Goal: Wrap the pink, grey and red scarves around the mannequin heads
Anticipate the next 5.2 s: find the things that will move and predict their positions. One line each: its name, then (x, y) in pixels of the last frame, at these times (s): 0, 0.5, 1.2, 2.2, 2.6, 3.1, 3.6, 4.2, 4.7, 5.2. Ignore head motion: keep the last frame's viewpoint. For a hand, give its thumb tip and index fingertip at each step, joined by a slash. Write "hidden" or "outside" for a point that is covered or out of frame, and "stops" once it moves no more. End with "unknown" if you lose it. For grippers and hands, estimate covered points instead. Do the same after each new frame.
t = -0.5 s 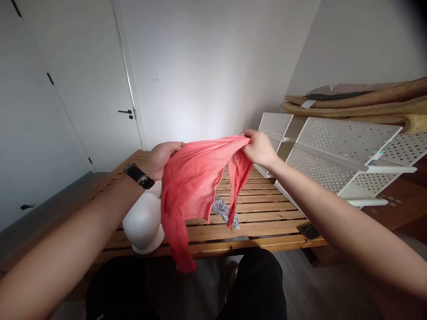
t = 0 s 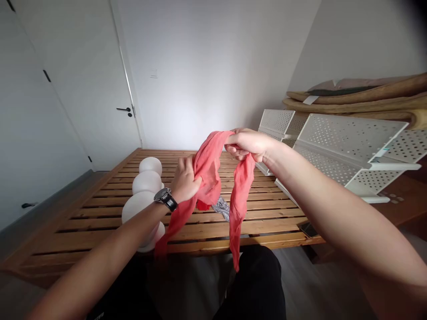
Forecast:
pink scarf: (212, 156) (206, 166) (224, 147) (202, 137) (187, 151) (188, 183) (145, 192) (142, 194) (196, 181) (200, 182)
white mannequin head: (140, 216) (140, 216) (140, 216) (140, 216) (140, 216) (140, 216) (140, 216) (142, 218) (196, 206) (202, 204)
left hand: (201, 177)/(199, 160) (189, 159)/(194, 158) (213, 169)/(223, 172) (194, 141)/(189, 142) (182, 157)/(179, 154) (200, 146)/(200, 152) (99, 159)/(86, 174) (121, 204)/(126, 203) (181, 186)/(182, 188) (182, 180)/(183, 182)
right hand: (219, 148)/(234, 145) (241, 142)/(249, 140) (231, 110)/(232, 116) (239, 174)/(246, 178) (211, 209)/(213, 211) (163, 228)/(163, 216) (184, 204)/(186, 207) (164, 200)/(163, 205) (212, 193)/(209, 196) (217, 188)/(217, 194)

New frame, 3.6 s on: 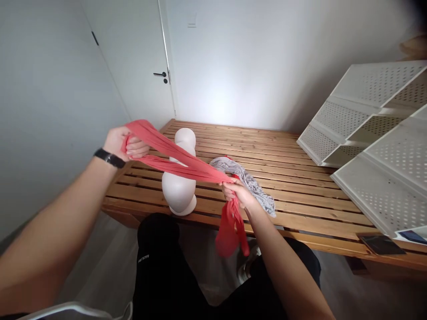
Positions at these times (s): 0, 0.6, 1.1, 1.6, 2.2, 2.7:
pink scarf: (183, 163) (177, 163) (233, 159) (238, 159) (246, 147) (221, 170)
white mannequin head: (179, 189) (178, 186) (233, 186) (241, 185) stops
left hand: (139, 119)/(129, 135) (159, 170)/(163, 169) (217, 161)/(217, 163) (218, 155)/(218, 157) (215, 142)/(217, 145) (225, 171)/(227, 172)
right hand: (223, 182)/(223, 186) (198, 172)/(196, 177) (252, 174)/(246, 177) (259, 170)/(256, 177) (271, 157)/(277, 156) (247, 204)/(243, 196)

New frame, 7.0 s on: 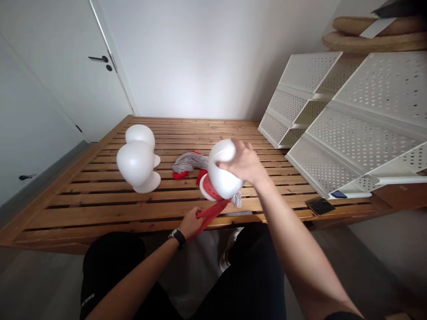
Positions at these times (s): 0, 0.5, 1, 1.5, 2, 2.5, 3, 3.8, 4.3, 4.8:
pink scarf: (213, 204) (246, 150) (249, 161) (249, 161) (249, 161) (247, 159) stops
white mannequin head: (225, 170) (261, 130) (259, 145) (256, 143) stops
white mannequin head: (137, 165) (137, 165) (137, 165) (137, 165) (137, 165) (137, 165) (137, 165) (167, 177) (189, 185) (194, 190)
left hand: (205, 215)/(204, 214) (231, 151)/(230, 154) (230, 164)/(230, 159) (196, 188)/(198, 180) (156, 200)/(151, 195) (163, 202)/(154, 195) (164, 202)/(156, 195) unknown
right hand: (218, 164)/(231, 139) (258, 124)/(272, 108) (253, 139)/(264, 127) (252, 141)/(262, 128) (236, 208)/(236, 202) (246, 163)/(261, 162) unknown

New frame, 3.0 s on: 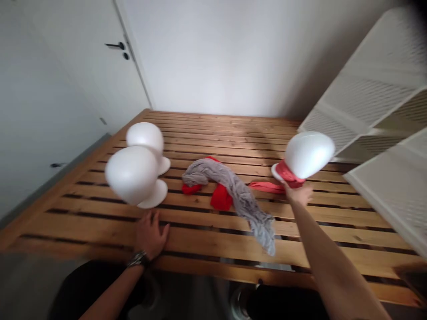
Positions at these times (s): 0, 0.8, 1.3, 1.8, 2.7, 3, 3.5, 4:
pink scarf: (291, 184) (296, 193) stops
grey scarf: (232, 185) (232, 185) (232, 185) (232, 185) (205, 163) (239, 121) hidden hidden
white mannequin head: (134, 176) (170, 198) (199, 217) (205, 235) stops

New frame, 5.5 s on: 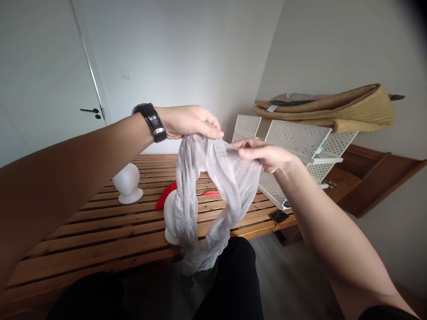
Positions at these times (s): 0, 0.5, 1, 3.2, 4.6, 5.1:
grey scarf: (217, 169) (214, 155) (218, 127) (177, 192) (187, 243) (183, 247)
left hand: (224, 136)/(219, 136) (221, 134)/(215, 145) (215, 131)/(206, 140) (88, 180)/(99, 181) (189, 240)/(190, 236) (182, 239)/(184, 238)
right hand: (236, 152)/(236, 151) (220, 156)/(224, 164) unknown

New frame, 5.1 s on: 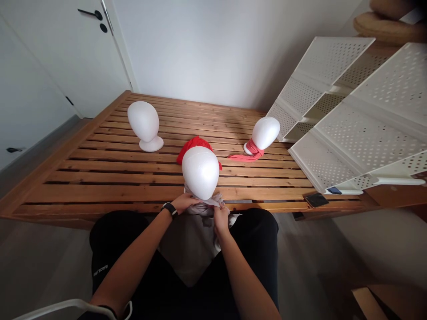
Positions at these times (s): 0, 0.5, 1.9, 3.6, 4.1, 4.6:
grey scarf: (202, 207) (196, 210) (184, 208) (210, 218) (241, 162) (247, 161)
white mannequin head: (200, 172) (200, 172) (200, 172) (225, 176) (280, 148) (275, 149)
left hand: (203, 202)/(204, 200) (183, 206)/(186, 204) (165, 209)/(167, 202) (208, 247)/(211, 244) (226, 159)/(223, 159) (238, 153)/(241, 139)
right hand: (213, 205)/(210, 207) (214, 206)/(213, 203) (214, 215)/(221, 193) (217, 175)/(232, 148) (273, 147)/(293, 129) (270, 150)/(286, 134)

